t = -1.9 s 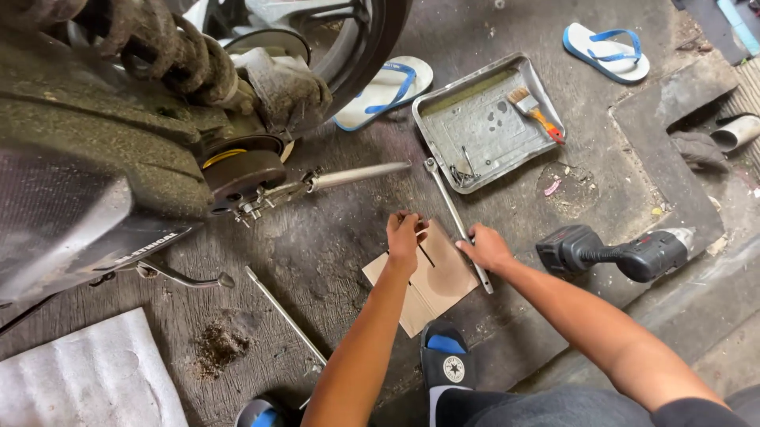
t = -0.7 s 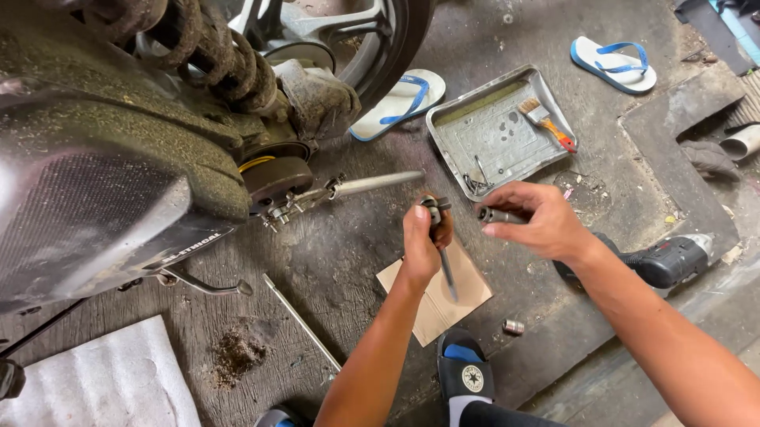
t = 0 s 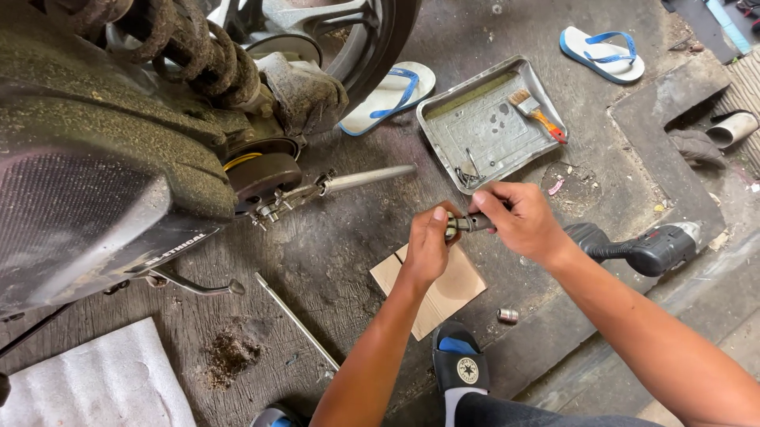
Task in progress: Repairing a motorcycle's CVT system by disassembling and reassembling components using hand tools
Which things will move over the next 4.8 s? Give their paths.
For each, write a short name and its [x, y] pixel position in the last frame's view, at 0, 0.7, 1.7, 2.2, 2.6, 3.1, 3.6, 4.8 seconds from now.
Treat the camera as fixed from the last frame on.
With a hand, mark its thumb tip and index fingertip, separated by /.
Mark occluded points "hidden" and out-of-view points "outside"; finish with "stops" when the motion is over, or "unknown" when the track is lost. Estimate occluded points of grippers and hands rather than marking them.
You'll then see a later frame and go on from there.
long steel breaker bar: [452, 227] [453, 226] [453, 229] [465, 229] [466, 236] [464, 240] [438, 242] [435, 250]
slim deep socket: [481, 222] [476, 226] [480, 226] [479, 227] [506, 232] [501, 232] [518, 266] [491, 282]
left hand: [439, 206]/[464, 228] [436, 212]/[464, 212] [446, 211]/[457, 219] [457, 210]/[471, 219] [462, 213]/[470, 223] [451, 193]/[469, 220] [477, 263]/[482, 249] [469, 268]/[476, 249]
right hand: [479, 196]/[477, 216] [491, 192]/[476, 220] [464, 239]/[479, 214] [464, 244]/[477, 217] [490, 242]/[500, 224] [485, 245]/[488, 224] [508, 287]/[500, 272] [493, 296]/[512, 294]

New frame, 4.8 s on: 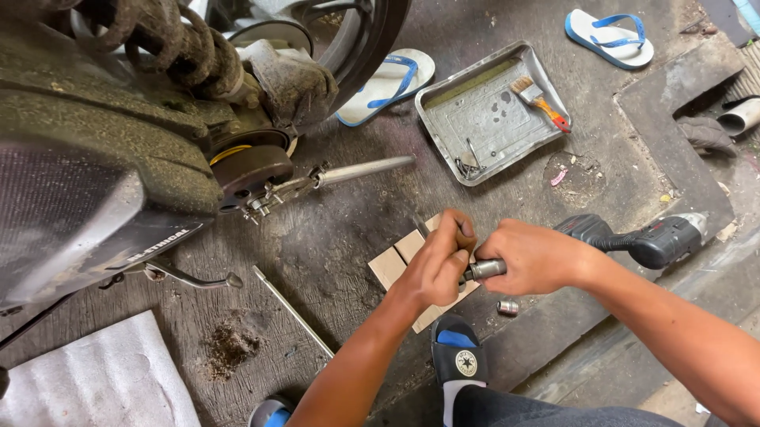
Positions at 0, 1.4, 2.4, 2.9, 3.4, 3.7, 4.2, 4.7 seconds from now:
long steel breaker bar: [430, 237] [424, 234] [433, 218] [386, 206] [378, 189] [402, 188] [422, 153] [418, 161]
slim deep socket: [488, 269] [460, 216] [467, 193] [413, 178] [410, 168] [413, 152] [406, 123] [405, 125]
short wide socket: [508, 307] [487, 299] hidden hidden [419, 182] stops
black cordless impact wrench: [627, 242] [627, 242] [627, 242] [627, 242] [604, 230] [614, 186] [707, 45] [632, 55]
left hand: [465, 255]/[472, 236] [415, 198]/[438, 192] [476, 221]/[456, 180] [410, 195]/[401, 186] [405, 180]/[396, 170] [412, 163]/[400, 154] [397, 137]/[392, 125] [399, 140]/[393, 130]
right hand: [490, 283]/[509, 281] [489, 312]/[487, 298] [424, 243]/[425, 226] [512, 231]/[529, 246] [582, 226]/[600, 247] [545, 217]/[557, 213] [632, 96]/[651, 81] [607, 74]/[618, 74]

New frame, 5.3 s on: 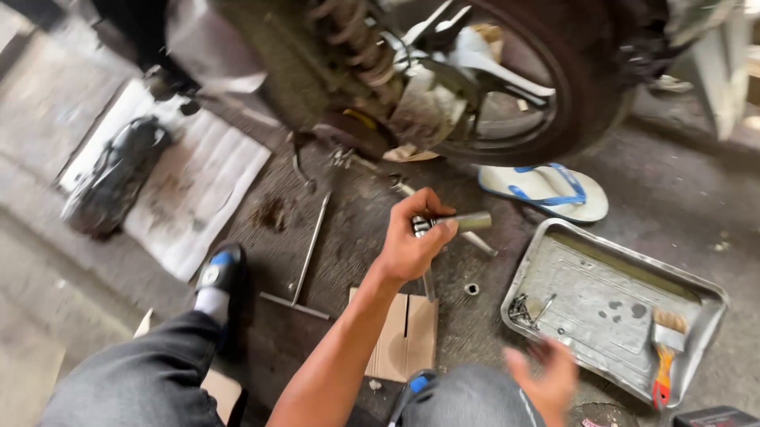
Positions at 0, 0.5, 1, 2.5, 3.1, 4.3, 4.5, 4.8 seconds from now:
long steel breaker bar: [427, 273] [388, 271] [393, 260] [392, 295] [422, 336] [428, 361] [430, 344] [441, 326]
slim deep socket: [467, 222] [304, 210] [312, 189] [340, 211] hidden [292, 218] [323, 234] [321, 242]
left hand: [450, 227]/[445, 223] [298, 220]/[307, 223] [315, 200]/[321, 214] [353, 232]/[359, 218] [364, 292]/[364, 271] [310, 229]/[307, 216] [330, 245]/[330, 232] [337, 250]/[335, 241]
right hand: [509, 354]/[544, 337] [437, 296]/[454, 297] [434, 290]/[457, 299] [378, 267]/[376, 291] [365, 279]/[373, 299] [371, 288]/[375, 306] [377, 275]/[381, 293] [396, 275]/[395, 286]

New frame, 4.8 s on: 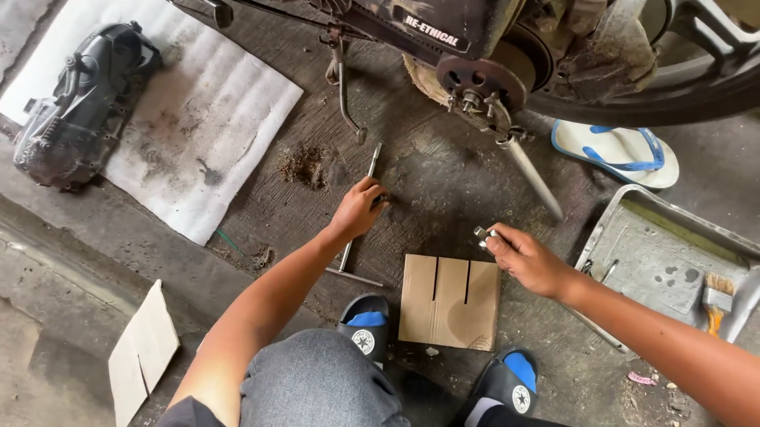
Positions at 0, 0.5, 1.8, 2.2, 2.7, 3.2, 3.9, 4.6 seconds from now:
long steel breaker bar: [553, 294] [560, 298] [626, 331] [607, 318] [599, 324] [592, 323] stops
short wide socket: hidden hidden [535, 245] [505, 220] [519, 225] [517, 233] [506, 228] [511, 222]
left hand: [388, 206]/[386, 196] [394, 214]/[389, 175] [533, 262]/[534, 241] [518, 246]/[516, 211] [510, 238]/[523, 215] [519, 260]/[532, 226] [515, 200]/[505, 239] [514, 197]/[509, 228]
right hand: [493, 238]/[487, 250] [527, 225]/[513, 235] [616, 241]/[594, 244] [583, 239]/[558, 238] [553, 251]/[539, 267] [549, 251]/[528, 261] [558, 244]/[534, 261] [558, 244]/[535, 263]

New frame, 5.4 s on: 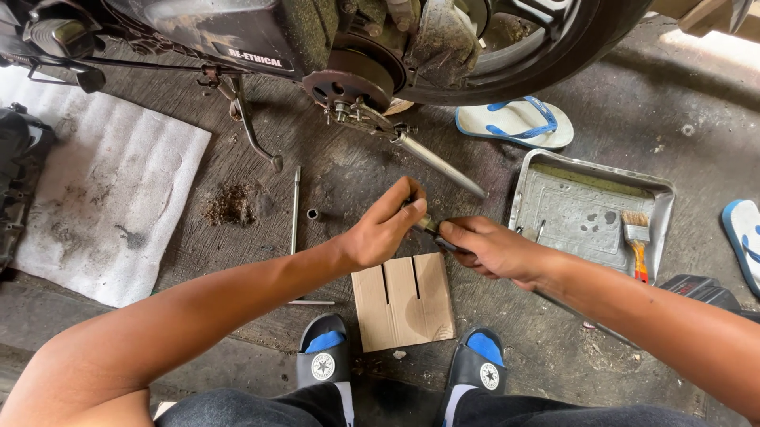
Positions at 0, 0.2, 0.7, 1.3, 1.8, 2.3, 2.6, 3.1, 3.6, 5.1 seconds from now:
long steel breaker bar: [534, 291] [533, 290] [440, 237] [436, 224] [434, 221] [426, 222] [433, 220] [416, 208] [409, 217] [467, 181]
short wide socket: [422, 221] [419, 219] [408, 217] [404, 214] [412, 221] [413, 222] [404, 208] [393, 183] [334, 157] [332, 111]
left hand: [418, 200]/[424, 207] [415, 196]/[415, 206] [406, 194]/[405, 198] [403, 192]/[406, 194] [410, 196]/[411, 207] [409, 194]/[415, 207] [395, 172]/[401, 184] [409, 177]/[416, 199] [328, 163]/[341, 171] [333, 112]/[325, 123]
right hand: [440, 222]/[452, 254] [437, 220]/[443, 250] [435, 216]/[430, 244] [441, 214]/[433, 242] [434, 219]/[444, 251] [428, 218]/[435, 247] [413, 229]/[420, 200] [410, 233]/[419, 207] [441, 261]/[454, 244] [542, 214]/[578, 228]

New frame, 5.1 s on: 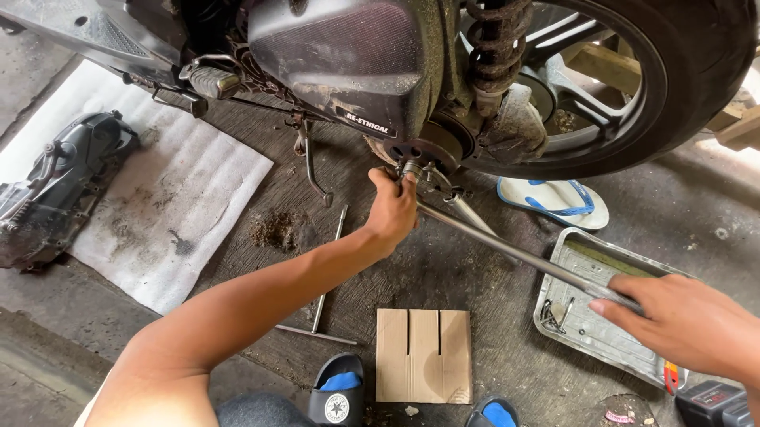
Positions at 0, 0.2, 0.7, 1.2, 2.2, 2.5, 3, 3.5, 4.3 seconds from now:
long steel breaker bar: [528, 259] [505, 256] [469, 255] [486, 301] [473, 297] [470, 287] [494, 299] [475, 277] [467, 295]
short wide socket: [411, 172] [409, 170] [408, 176] [404, 194] [387, 197] [390, 201] [420, 252] [387, 215] [403, 216]
left hand: [413, 174]/[401, 181] [413, 176]/[401, 182] [411, 183]/[398, 185] [382, 191]/[392, 199] [430, 201]/[419, 181] [431, 206]/[429, 180] [472, 278]/[482, 231] [422, 206]/[418, 214] [413, 230]/[415, 223]
right hand: [598, 304]/[632, 325] [569, 304]/[599, 322] [515, 304]/[524, 312] [548, 384]/[557, 379] [524, 406]/[547, 388] [510, 381]/[521, 371] [516, 349]/[525, 351] [532, 335]/[533, 328] [511, 345]/[530, 370]

